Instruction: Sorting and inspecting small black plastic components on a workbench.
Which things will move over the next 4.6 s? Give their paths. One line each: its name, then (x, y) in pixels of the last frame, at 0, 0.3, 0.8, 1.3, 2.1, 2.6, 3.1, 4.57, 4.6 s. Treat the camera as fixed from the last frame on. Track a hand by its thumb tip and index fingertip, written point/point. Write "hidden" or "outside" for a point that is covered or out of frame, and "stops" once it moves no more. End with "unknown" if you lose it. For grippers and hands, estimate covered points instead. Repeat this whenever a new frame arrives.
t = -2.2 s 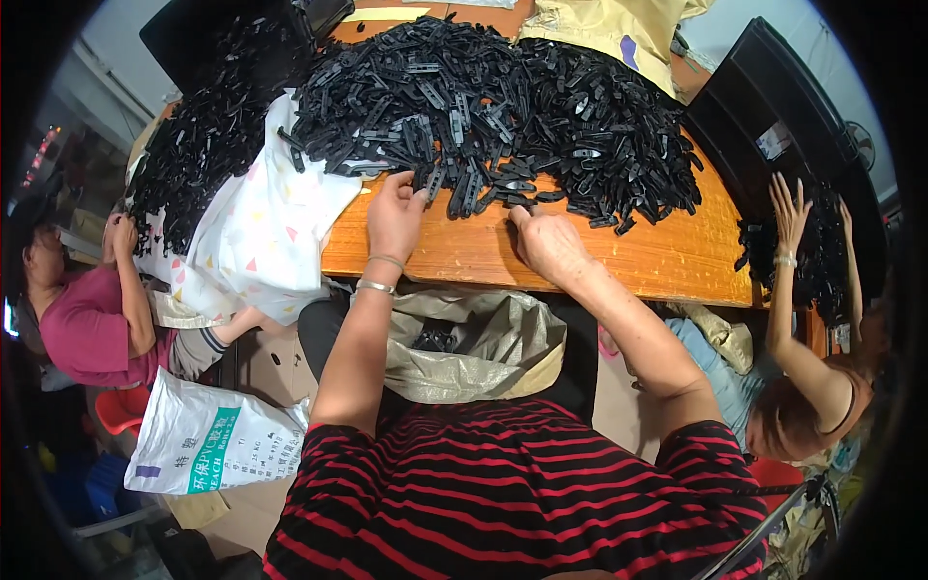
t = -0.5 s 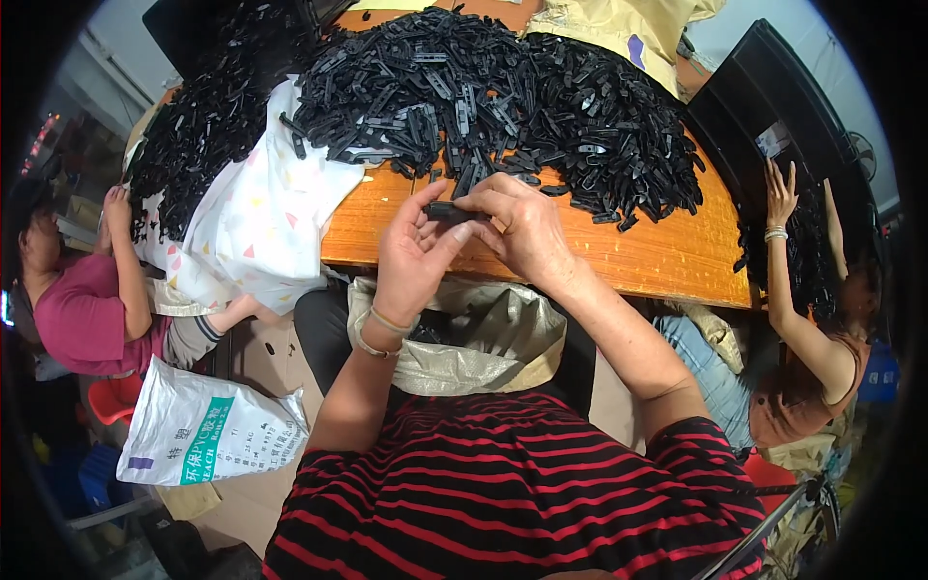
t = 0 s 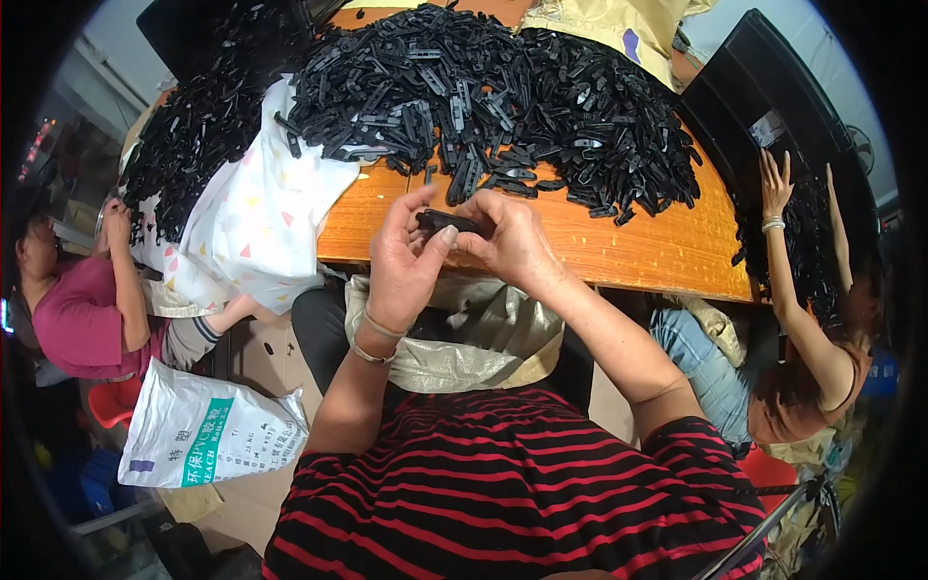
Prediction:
black plastic clip part: (439, 222) (444, 252) hidden hidden hidden hidden hidden hidden hidden
black plastic clip part: (467, 225) (466, 252) hidden hidden hidden hidden hidden hidden hidden
black plastic clip part: hidden (426, 189) (429, 181) (428, 182) (428, 205) (435, 217) (428, 237) hidden hidden
black plastic clip part: hidden (514, 188) (514, 187) (497, 190) (457, 201) (450, 212) (438, 238) hidden hidden
left hand: (453, 228)/(444, 196) (447, 259)/(446, 240) (430, 196)/(420, 187) (417, 195)/(413, 192) (443, 211)/(440, 190) (453, 224)/(446, 193) (446, 242)/(442, 229) (451, 208)/(450, 188) (452, 209)/(451, 190)
right hand: (456, 239)/(466, 215) (454, 272)/(468, 242) (518, 202)/(528, 188) (496, 200)/(500, 183) (462, 205)/(465, 188) (457, 226)/(464, 202) (440, 256)/(449, 232) (520, 207)/(523, 193) (516, 205)/(520, 191)

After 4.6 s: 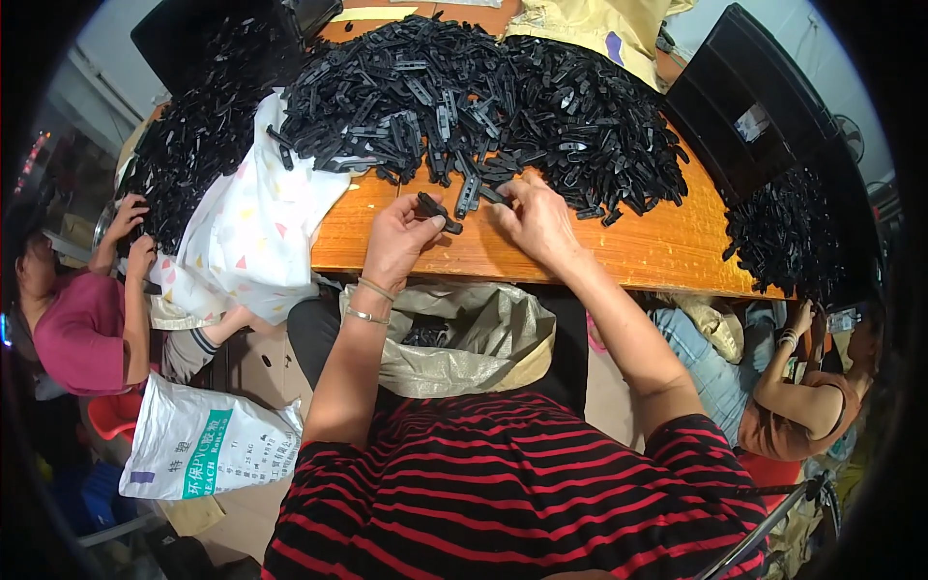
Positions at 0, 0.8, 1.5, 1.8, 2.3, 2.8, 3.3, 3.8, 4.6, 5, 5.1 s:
black plastic clip part: (438, 212) (430, 214) (416, 252) (431, 301) hidden hidden hidden hidden hidden hidden hidden
black plastic clip part: (493, 196) (444, 215) hidden hidden hidden hidden hidden hidden hidden hidden hidden
black plastic clip part: (468, 196) (468, 196) (468, 196) (468, 196) (466, 188) (460, 195) (454, 202) (445, 199) (446, 202) (445, 210) (442, 212)
black plastic clip part: hidden hidden hidden hidden hidden (476, 195) (476, 198) (461, 204) (463, 203) (455, 208) (452, 209)
left hand: (440, 216)/(438, 198) (455, 226)/(446, 199) (439, 247)/(436, 243) (434, 259)/(430, 254) (462, 201)/(457, 182) (441, 201)/(436, 195) (461, 209)/(457, 194) (457, 212)/(457, 189) (458, 213)/(454, 188) (461, 215)/(454, 195) (459, 216)/(454, 198)
right hand: (503, 210)/(507, 196) (458, 227)/(457, 206) (428, 273)/(444, 257) (435, 316)/(455, 297) (477, 206)/(484, 193) (482, 199)/(487, 185) (478, 211)/(485, 203) (467, 216)/(475, 202) (470, 214)/(479, 197) (460, 224)/(470, 199) (457, 228)/(468, 203)

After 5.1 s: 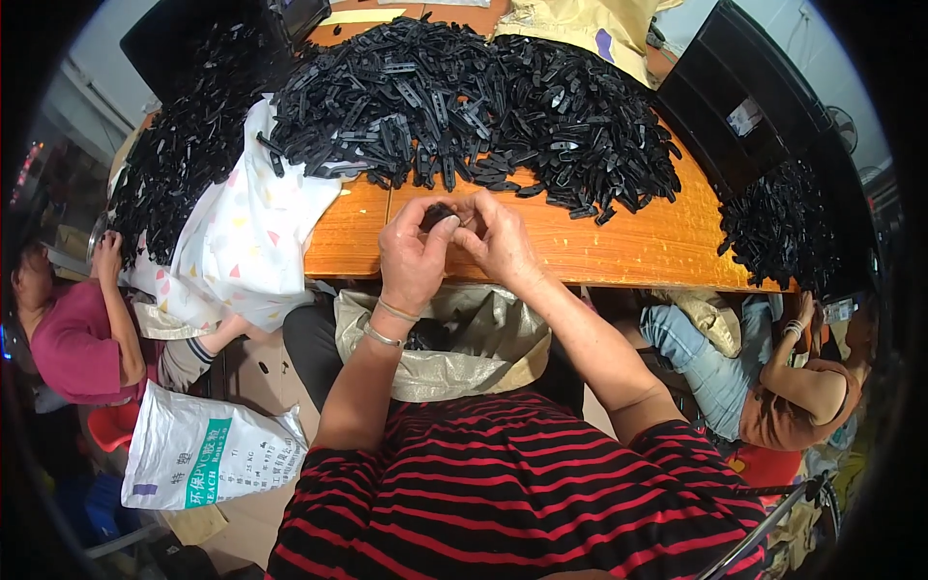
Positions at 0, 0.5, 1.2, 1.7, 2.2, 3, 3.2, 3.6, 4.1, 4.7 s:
black plastic clip part: hidden hidden hidden (436, 197) (432, 201) (442, 200) (441, 203) (438, 208) (428, 223) hidden
black plastic clip part: hidden hidden (487, 200) (482, 230) (483, 212) (463, 206) (460, 207) (449, 214) (439, 227) hidden
left hand: (452, 219)/(446, 201) (445, 262)/(444, 258) (432, 183)/(424, 179) (434, 206)/(421, 202) (442, 210)/(435, 195) (448, 214)/(442, 189) (451, 217)/(446, 192) (459, 224)/(450, 197) (450, 231)/(441, 213) (448, 264)/(452, 251)
right hand: (450, 231)/(461, 205) (452, 285)/(463, 268) (491, 200)/(490, 184) (495, 236)/(499, 221) (488, 221)/(492, 209) (465, 218)/(473, 205) (464, 218)/(473, 205) (457, 228)/(467, 211) (449, 240)/(458, 215) (449, 298)/(462, 278)

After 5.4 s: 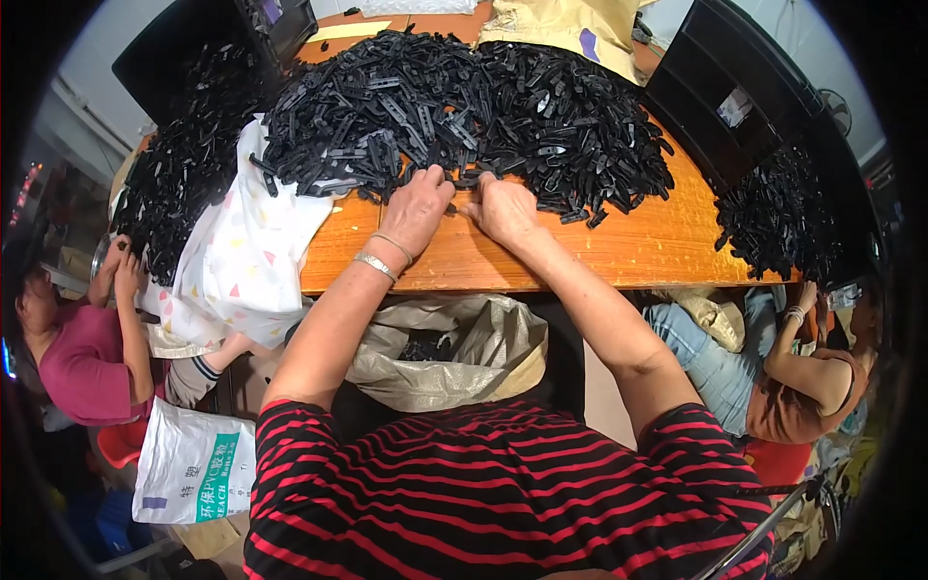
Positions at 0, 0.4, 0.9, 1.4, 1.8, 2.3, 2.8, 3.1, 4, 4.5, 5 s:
black plastic clip part: (448, 209) (440, 205) (437, 221) (432, 216) (435, 220) (424, 233) hidden hidden hidden hidden hidden
black plastic clip part: hidden hidden (469, 205) (451, 217) (446, 221) (434, 234) hidden hidden hidden hidden hidden
black plastic clip part: hidden hidden hidden hidden hidden hidden hidden (463, 196) (426, 215) (431, 226) (429, 222)
left hand: (444, 203)/(444, 196) (442, 216)/(437, 197) (437, 218)/(437, 202) (443, 225)/(443, 201) (457, 230)/(450, 203) (444, 240)/(442, 223) (419, 215)/(407, 201) (417, 191)/(405, 181) (411, 222)/(410, 210) (419, 229)/(416, 215) (421, 229)/(412, 207)
right hand: (469, 203)/(486, 191) (482, 189)/(493, 179) (472, 218)/(483, 202) (456, 228)/(461, 209) (452, 229)/(465, 210) (435, 251)/(452, 238) (466, 211)/(471, 200) (472, 198)/(476, 183) (427, 227)/(430, 210) (438, 230)/(439, 218) (437, 234)/(441, 220)

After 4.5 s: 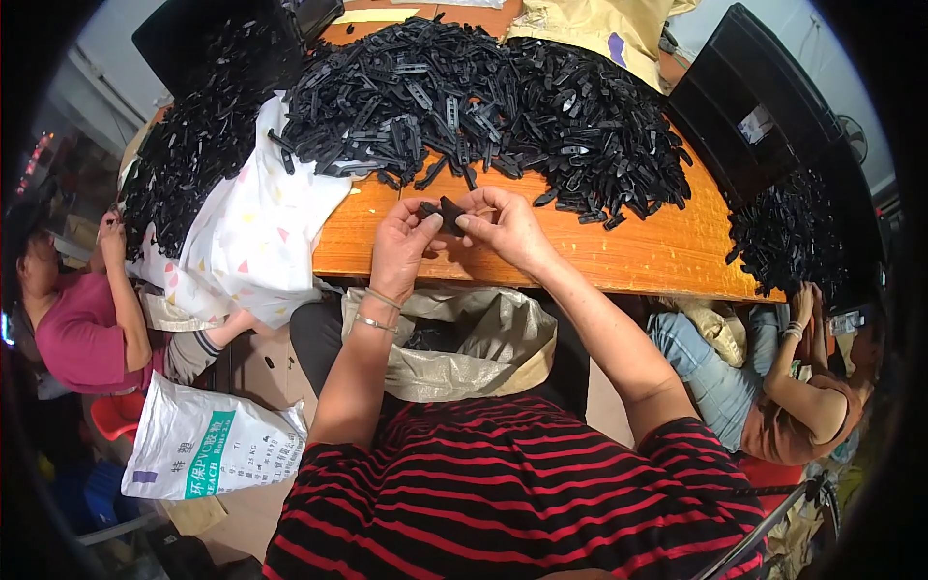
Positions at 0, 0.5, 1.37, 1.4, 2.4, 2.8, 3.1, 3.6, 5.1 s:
black plastic clip part: hidden hidden hidden hidden (522, 213) (483, 202) (472, 202) (460, 214) hidden
left hand: (439, 216)/(436, 202) (442, 216)/(433, 194) (441, 267)/(445, 265) (442, 263)/(445, 259) (440, 208)/(435, 195) (458, 212)/(454, 198) (462, 213)/(458, 197) (467, 221)/(461, 209) (451, 207)/(436, 202)
right hand: (459, 219)/(460, 207) (456, 223)/(462, 210) (470, 282)/(477, 259) (488, 262)/(496, 243) (528, 219)/(536, 208) (489, 213)/(493, 198) (476, 216)/(480, 201) (461, 230)/(471, 209) (500, 206)/(510, 193)

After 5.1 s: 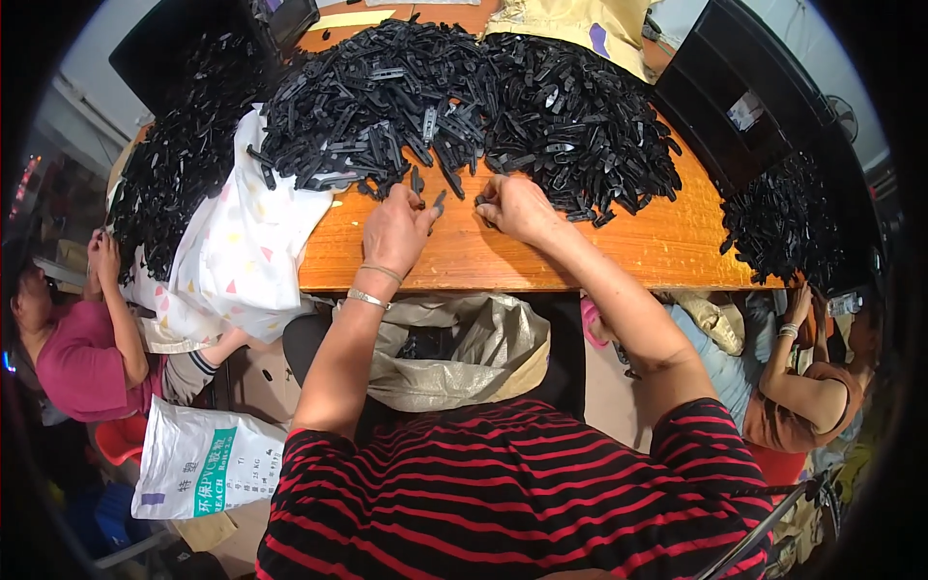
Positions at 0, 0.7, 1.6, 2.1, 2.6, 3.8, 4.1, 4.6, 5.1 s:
black plastic clip part: (438, 200) (437, 212) (431, 233) hidden hidden hidden hidden hidden hidden
black plastic clip part: (489, 200) (458, 213) (443, 235) hidden hidden hidden hidden hidden hidden
black plastic clip part: hidden (421, 185) (421, 185) (425, 194) (437, 202) (440, 209) (429, 202) (427, 212) (425, 222)
black plastic clip part: hidden hidden hidden hidden (479, 194) (462, 206) (456, 205) (448, 213) (440, 217)
left hand: (432, 215)/(416, 210) (448, 219)/(442, 204) (453, 247)/(455, 230) (416, 194)/(417, 183) (423, 194)/(431, 186) (443, 218)/(443, 191) (440, 211)/(437, 194) (441, 223)/(436, 200) (447, 227)/(432, 200)
right hand: (482, 210)/(491, 195) (466, 220)/(470, 213) (449, 255)/(462, 236) (481, 189)/(491, 180) (479, 206)/(491, 192) (460, 218)/(466, 210) (465, 215)/(469, 197) (460, 226)/(462, 209) (443, 230)/(451, 206)

